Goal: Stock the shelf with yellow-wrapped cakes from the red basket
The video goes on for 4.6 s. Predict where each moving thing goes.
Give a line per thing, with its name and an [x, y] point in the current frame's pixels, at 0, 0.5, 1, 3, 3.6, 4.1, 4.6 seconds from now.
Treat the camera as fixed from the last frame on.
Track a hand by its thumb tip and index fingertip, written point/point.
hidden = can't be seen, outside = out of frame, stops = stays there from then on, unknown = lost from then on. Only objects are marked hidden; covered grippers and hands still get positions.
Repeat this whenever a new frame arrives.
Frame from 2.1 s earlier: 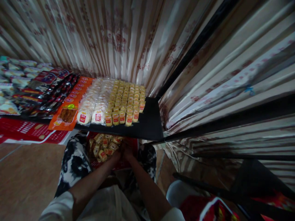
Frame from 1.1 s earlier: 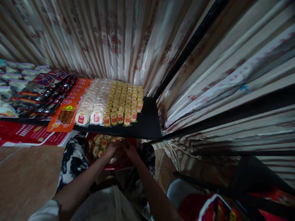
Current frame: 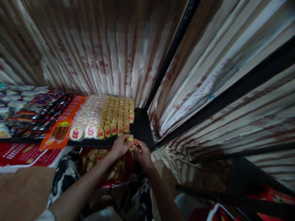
yellow-wrapped cake: [130, 142] [137, 123] [133, 120] stops
yellow-wrapped cake: hidden hidden hidden hidden hidden [112, 157] [133, 137]
left hand: [129, 143]/[131, 136] [138, 129]/[137, 125] [136, 128]/[135, 124] unknown

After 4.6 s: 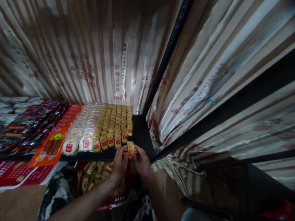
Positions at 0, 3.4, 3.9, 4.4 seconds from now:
yellow-wrapped cake: [131, 148] [133, 112] stops
yellow-wrapped cake: hidden hidden [106, 172] [111, 174]
left hand: [126, 152]/[129, 147] [105, 179]/[108, 178] [104, 181]/[102, 168] [109, 177]/[111, 170]
right hand: [133, 151]/[132, 145] [110, 175]/[108, 172] [107, 176]/[106, 173] [114, 169]/[116, 178]

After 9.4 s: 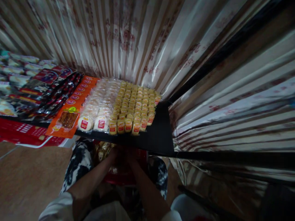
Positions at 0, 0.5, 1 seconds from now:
left hand: [121, 150]/[123, 151] [124, 150]/[123, 148] [122, 157]/[122, 152]

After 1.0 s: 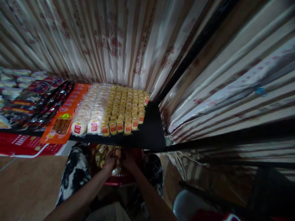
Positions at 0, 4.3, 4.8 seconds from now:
yellow-wrapped cake: [118, 154] [146, 103] [146, 103]
left hand: [117, 158]/[117, 152] [110, 159]/[110, 157] [106, 162]/[110, 155]

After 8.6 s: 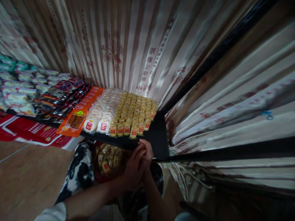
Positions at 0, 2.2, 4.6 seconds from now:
yellow-wrapped cake: hidden [133, 153] [153, 118]
left hand: [143, 160]/[146, 150] [129, 157]/[131, 150] [155, 140]/[156, 133]
right hand: [142, 148]/[138, 142] [132, 159]/[133, 152] [155, 132]/[154, 128]

